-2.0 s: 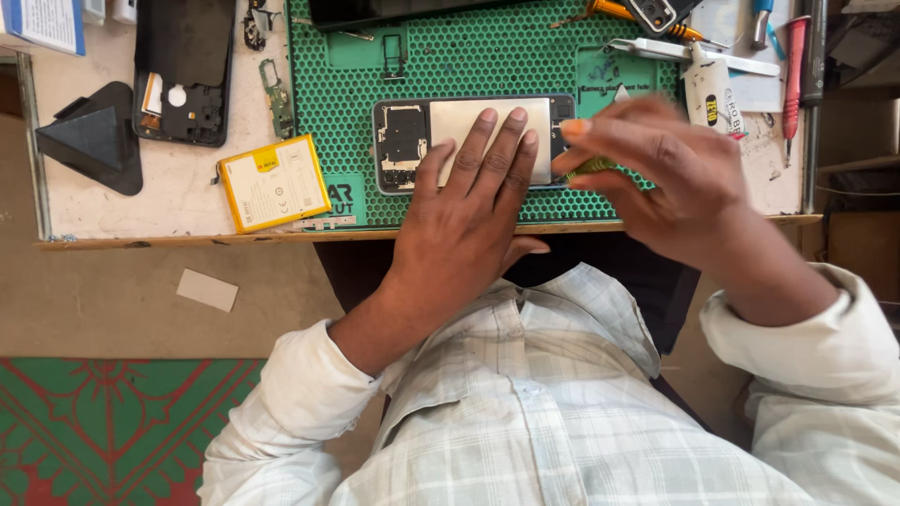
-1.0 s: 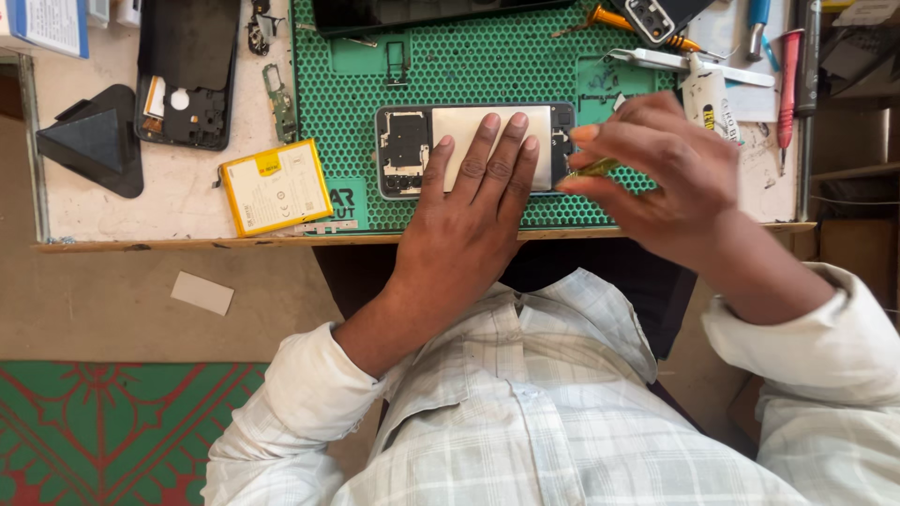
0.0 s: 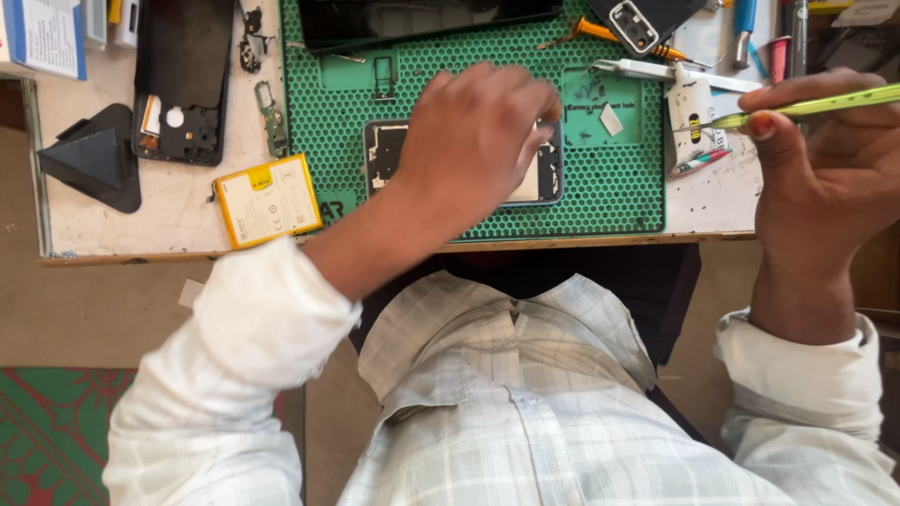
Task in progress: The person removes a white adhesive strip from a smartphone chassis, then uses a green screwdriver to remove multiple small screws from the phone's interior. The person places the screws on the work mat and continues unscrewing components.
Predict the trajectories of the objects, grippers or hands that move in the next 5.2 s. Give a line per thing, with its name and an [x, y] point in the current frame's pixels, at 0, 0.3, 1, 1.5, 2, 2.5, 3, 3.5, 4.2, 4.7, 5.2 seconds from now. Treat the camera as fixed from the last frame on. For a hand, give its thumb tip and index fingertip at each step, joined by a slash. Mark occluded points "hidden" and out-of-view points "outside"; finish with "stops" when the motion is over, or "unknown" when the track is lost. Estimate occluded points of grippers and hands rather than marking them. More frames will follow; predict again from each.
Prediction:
green precision screwdriver: [795, 110] [795, 117] [799, 121] [779, 134] [707, 115] [657, 124] [633, 117] [623, 127] [623, 138] [632, 170] [620, 190]
left hand: [548, 137]/[546, 116] [576, 87]/[567, 99] [583, 84]/[576, 93] [584, 86]/[577, 43] [561, 162]/[552, 143] [555, 153]/[542, 132] [556, 156]/[558, 130] [530, 177]/[554, 142] [532, 180]/[554, 150] [534, 208]/[560, 178] [532, 222]/[556, 193]
right hand: [753, 120]/[760, 110] [745, 120]/[760, 118] [746, 121]/[758, 116] [724, 139]/[847, 70] [641, 143]/[808, 38] [605, 143]/[703, 40] [596, 128]/[668, 64] [598, 135]/[655, 84] [604, 143]/[650, 97] [599, 180]/[657, 124] [589, 199]/[636, 151]

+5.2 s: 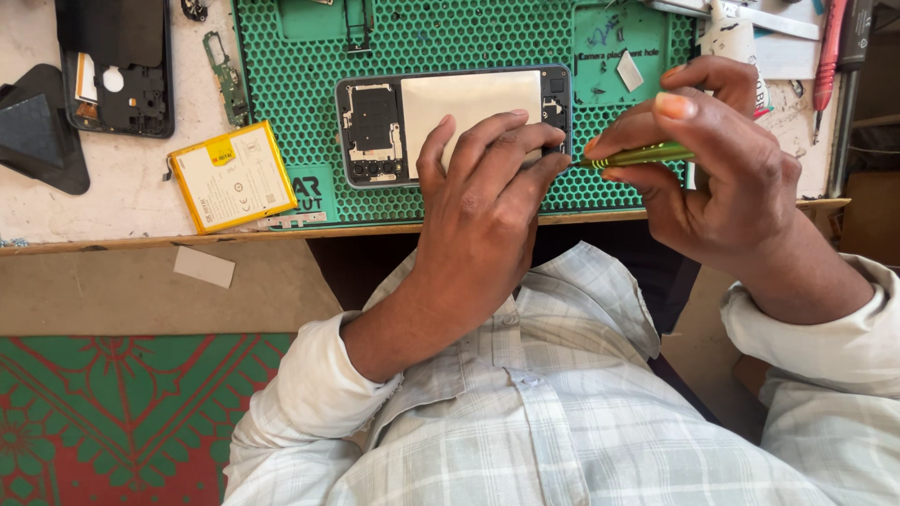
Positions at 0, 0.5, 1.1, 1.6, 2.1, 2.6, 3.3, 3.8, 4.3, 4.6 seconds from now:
green precision screwdriver: [636, 156] [597, 172] [626, 149] [601, 156] [578, 162] [658, 164] [805, 118] [796, 114] [802, 107] [800, 105]
left hand: [534, 189]/[562, 156] [541, 185]/[560, 157] [570, 229]/[544, 132] [521, 184]/[534, 114] [522, 181]/[538, 112] [530, 218]/[533, 120] [567, 64]/[567, 71] [593, 83]/[587, 77] [609, 76]/[603, 30] [549, 46]/[541, 34]
right hand: [598, 164]/[658, 112] [597, 175]/[615, 155] [562, 186]/[639, 104] [558, 202]/[589, 132] [563, 186]/[583, 130] [622, 159]/[693, 111] [725, 126]/outside [723, 118]/[886, 69] [729, 112]/[898, 63] [728, 114]/outside

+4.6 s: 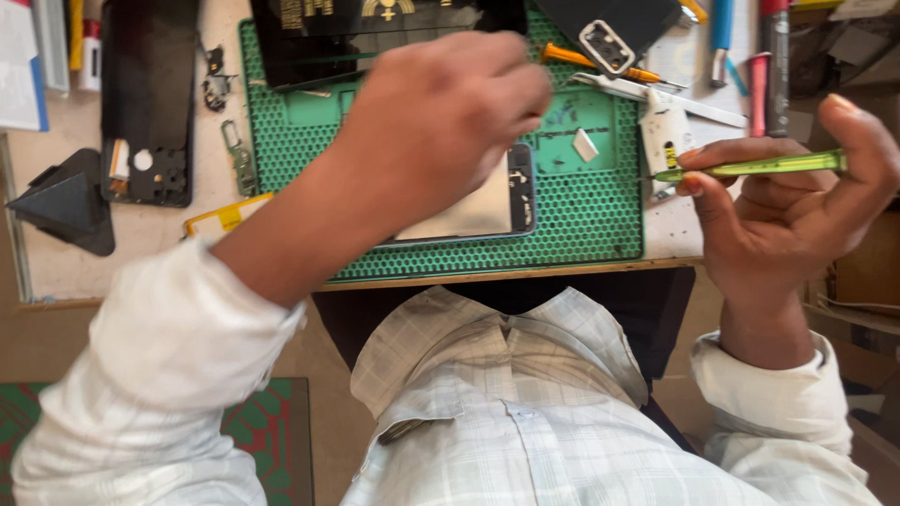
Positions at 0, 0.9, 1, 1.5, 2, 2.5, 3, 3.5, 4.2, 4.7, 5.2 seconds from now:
green precision screwdriver: [745, 167] [444, 71] [439, 80] [425, 118] [436, 117] [444, 114] [431, 117] [433, 109] [472, 79] [483, 68] [458, 76]
tiny screw: hidden [395, 137] [399, 140] [390, 149] hidden hidden hidden hidden hidden [424, 143] [397, 140]
left hand: [519, 120]/[511, 111] [397, 148]/[377, 139] [401, 148]/[378, 140] [408, 153]/[383, 147] [418, 159]/[412, 135] [410, 178]/[419, 131] [416, 175]/[417, 133] [422, 169]/[415, 131] [426, 171]/[413, 133] [430, 150]/[415, 138] [411, 145]/[386, 141]
right hand: [686, 173]/[819, 122] [431, 117]/outside [431, 124]/[456, 7] [424, 136]/[393, 54] [442, 129]/[419, 75] [448, 114]/[426, 70] [436, 134]/[395, 75] [429, 143]/[401, 75] [452, 113]/[472, 16] [459, 105]/outside [446, 124]/[470, 2]

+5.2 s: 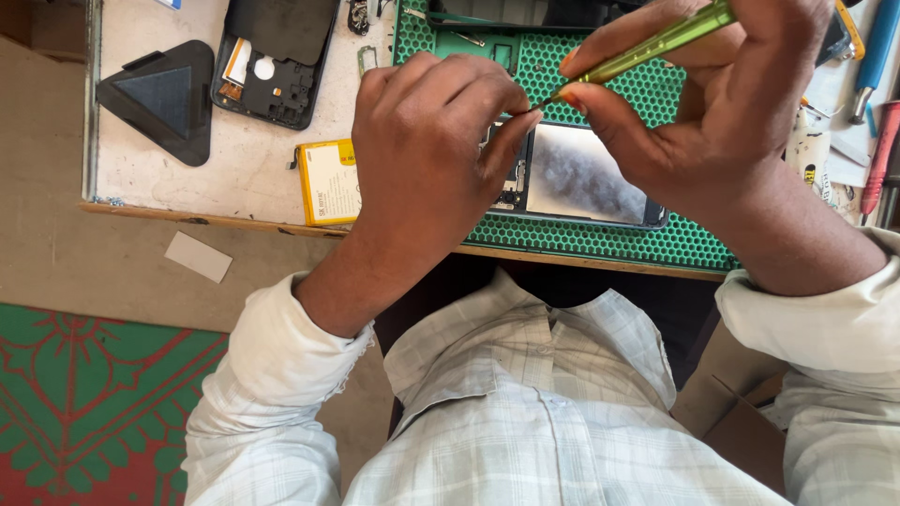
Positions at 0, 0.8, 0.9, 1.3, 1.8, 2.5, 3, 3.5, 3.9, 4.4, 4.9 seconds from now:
green precision screwdriver: [636, 55] [618, 83] [625, 73] [592, 91] [585, 100] [580, 101] [570, 88] [560, 77] [550, 93] [545, 91] [534, 96]
left hand: [532, 119]/[512, 108] [526, 122]/[512, 116] [526, 120]/[519, 110] [513, 154]/[530, 113] [512, 163]/[528, 114] [518, 157]/[527, 114] [518, 189]/[504, 109] [529, 229]/[505, 125] [528, 226]/[506, 128] [523, 226]/[498, 128] [520, 229]/[495, 125]
right hand: [579, 105]/outside [571, 115]/outside [575, 106]/outside [578, 91]/[624, 35] [564, 104]/[606, 46] [564, 111]/[596, 50] [525, 107]/[550, 33] [513, 122]/[550, 36] [508, 132]/[516, 57] [500, 123]/[519, 38] [514, 121]/[499, 63]

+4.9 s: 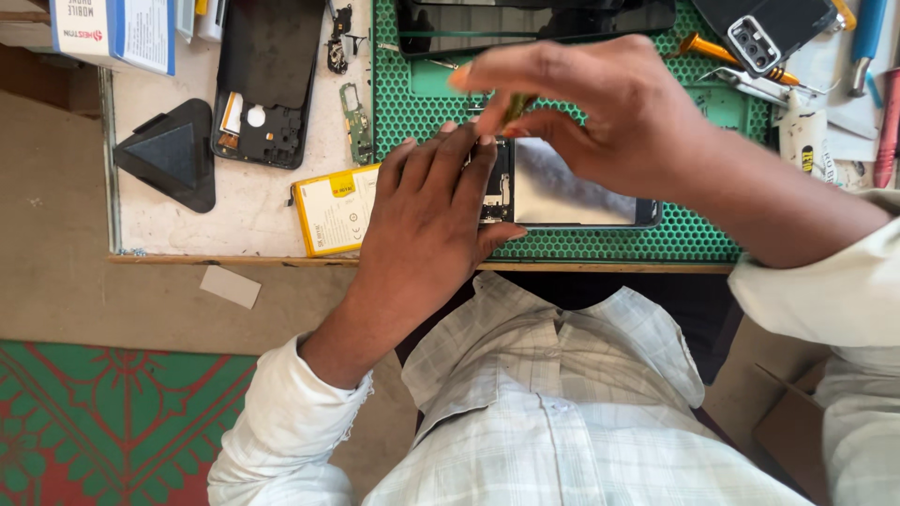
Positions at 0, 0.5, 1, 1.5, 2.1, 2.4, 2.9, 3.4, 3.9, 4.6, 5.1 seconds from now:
green precision screwdriver: [515, 108] [614, 47] [763, 106] [786, 74] [855, 65] [849, 72] [853, 77] [860, 71] [713, 120] [563, 182] [562, 150]
tiny screw: hidden hidden hidden hidden hidden hidden hidden hidden hidden [503, 196] [510, 174]
left hand: [522, 236]/[484, 138] [512, 235]/[483, 137] [542, 243]/[551, 138] [590, 137]/[600, 108] [623, 111]/[615, 113] [617, 87]/[617, 90] [648, 87]/[648, 89] [676, 83]/[682, 51] [527, 170]/[522, 159] [500, 203]/[479, 195] [505, 197]/[510, 163]
right hand: [501, 133]/[475, 82] [568, 103]/[585, 77] [708, 119]/[822, 29] [738, 102]/[852, 25] [774, 86]/outside [819, 99]/outside [818, 104]/outside [822, 96]/outside [662, 163]/[814, 42] [529, 194]/[561, 113] [568, 152]/[587, 107]

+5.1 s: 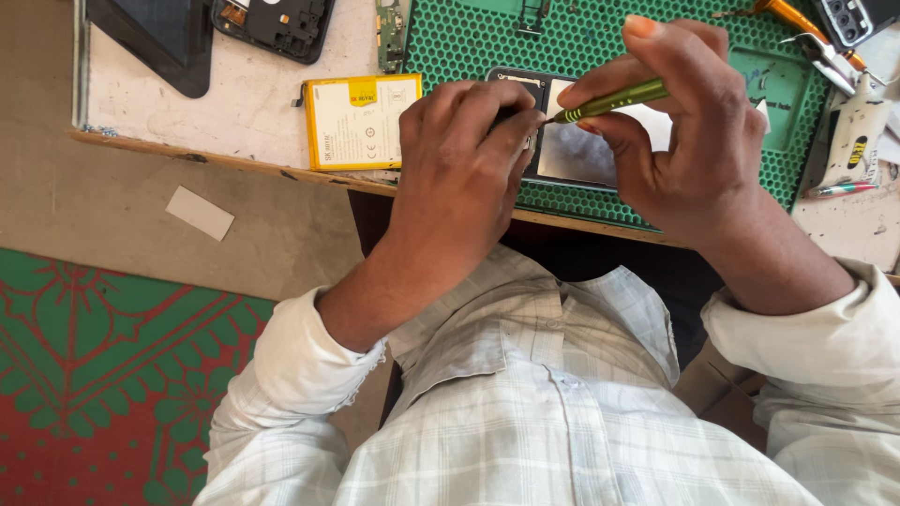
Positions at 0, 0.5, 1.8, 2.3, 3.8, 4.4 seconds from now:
green precision screwdriver: [605, 103] [606, 102] [597, 156] [578, 161] [544, 177] hidden
left hand: [524, 151]/[538, 113] [524, 158]/[538, 109] [502, 201]/[531, 160] [516, 190]/[531, 155] [526, 222]/[486, 144] [523, 221]/[484, 142]
right hand: [604, 109]/[652, 50] [601, 100]/[649, 48] [568, 171]/[617, 118] [548, 178]/[591, 120] [515, 174]/[510, 117] [515, 189]/[505, 149]

